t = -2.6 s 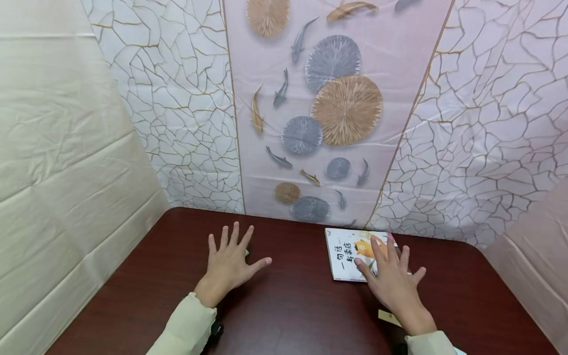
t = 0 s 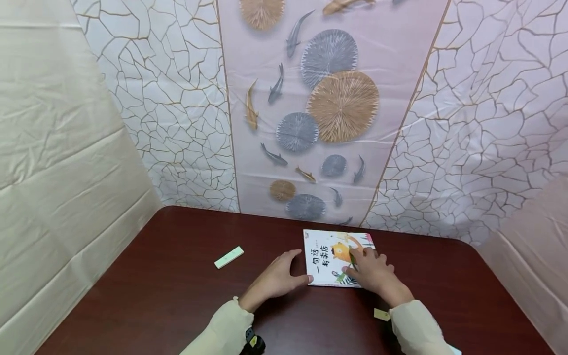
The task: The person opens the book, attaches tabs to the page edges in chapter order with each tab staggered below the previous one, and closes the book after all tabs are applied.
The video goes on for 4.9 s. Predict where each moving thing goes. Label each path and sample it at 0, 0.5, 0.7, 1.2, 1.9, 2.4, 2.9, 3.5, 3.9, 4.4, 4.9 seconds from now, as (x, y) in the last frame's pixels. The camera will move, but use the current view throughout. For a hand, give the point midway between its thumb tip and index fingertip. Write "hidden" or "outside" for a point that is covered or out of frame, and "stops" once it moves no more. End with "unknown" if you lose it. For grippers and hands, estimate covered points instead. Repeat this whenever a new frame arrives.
illustrated children's book: (342, 258) (335, 263) (332, 266) (322, 281) (313, 286) (305, 292) (304, 297) stops
left hand: (312, 262) (316, 276) (310, 272) (303, 272) (312, 294) (306, 300) (301, 304) (300, 307) (301, 306) (301, 305) (303, 319)
right hand: (352, 259) (344, 264) (341, 271) (335, 294) (326, 306) (317, 312) (324, 282) (331, 274) (332, 275) (331, 273) (301, 246)

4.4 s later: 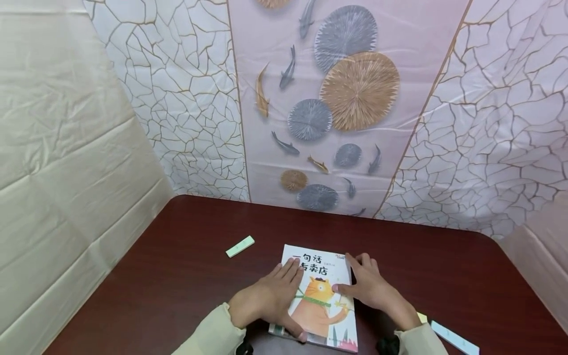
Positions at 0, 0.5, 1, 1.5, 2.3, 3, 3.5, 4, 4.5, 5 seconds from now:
green sticky tab pad: (240, 246) (240, 246) (240, 246) (240, 246) (266, 238) (333, 242) (363, 251) (376, 255) (387, 260) (388, 260)
left hand: (312, 298) (314, 312) (313, 320) (313, 324) (311, 323) (306, 329) stops
right hand: (343, 266) (312, 239) (281, 240) (258, 240) (277, 237) (342, 243) (373, 251) (386, 255) (399, 260) (377, 254)

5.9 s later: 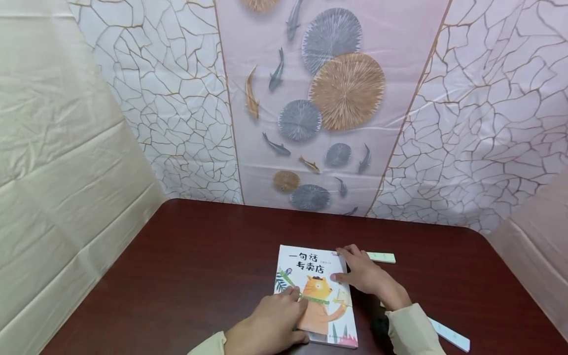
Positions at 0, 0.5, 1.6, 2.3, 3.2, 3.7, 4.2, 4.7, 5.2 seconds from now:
illustrated children's book: (312, 292) (316, 292) (315, 294) (297, 291) (283, 289) stops
left hand: (311, 321) (316, 319) (322, 266) (275, 247) (233, 272) (250, 263) (299, 275) stops
right hand: (337, 261) (341, 260) (327, 254) (328, 264) (337, 275) (337, 273) (337, 273) (338, 270) (342, 263)

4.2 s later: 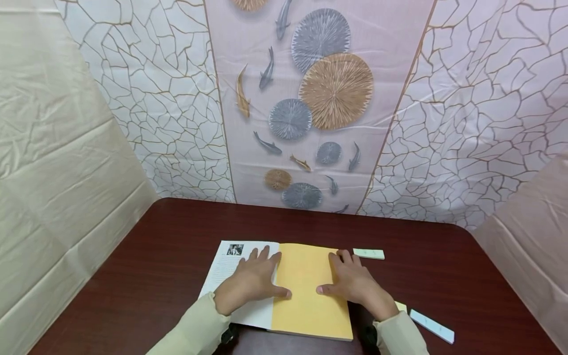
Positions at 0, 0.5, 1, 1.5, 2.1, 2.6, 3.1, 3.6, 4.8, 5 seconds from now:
left hand: (291, 272) (293, 274) (293, 274) (293, 273) (293, 273) (293, 274) (292, 250) (275, 233) (267, 268) (277, 282)
right hand: (328, 270) (329, 267) (332, 260) (332, 261) (332, 262) (332, 263) (320, 236) (290, 249) (274, 298) (275, 299)

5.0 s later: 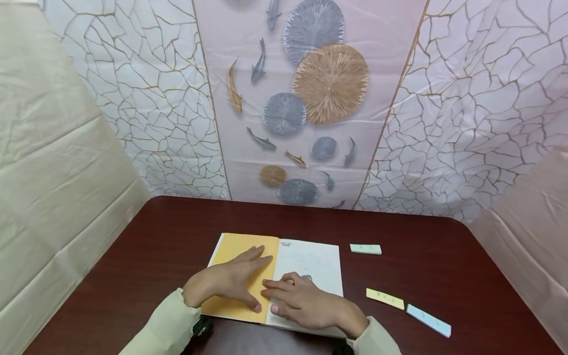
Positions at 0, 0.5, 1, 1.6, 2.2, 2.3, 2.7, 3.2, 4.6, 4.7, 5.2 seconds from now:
blue sticky tab pad: (429, 319) (429, 319) (428, 319) (426, 319) (422, 302) (415, 295) (384, 275) (380, 272) (371, 268) stops
right hand: (271, 298) (282, 292) (360, 283) (418, 311) (416, 300) (410, 293) (381, 275) (387, 276) (331, 259) stops

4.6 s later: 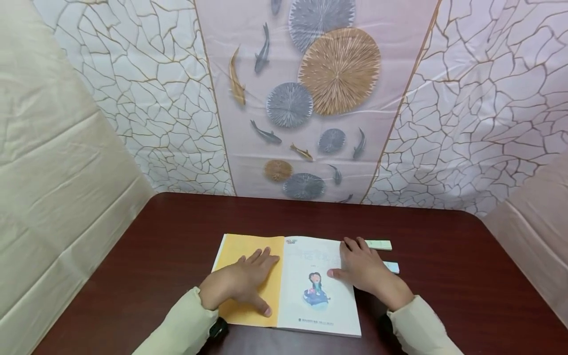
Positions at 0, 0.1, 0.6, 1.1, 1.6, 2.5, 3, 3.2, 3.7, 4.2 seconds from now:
left hand: (282, 283) (282, 282) (285, 270) (290, 256) (271, 248) (247, 232) (286, 279) stops
right hand: (339, 256) (339, 256) (338, 252) (320, 229) (297, 256) (281, 299) (284, 301) unknown

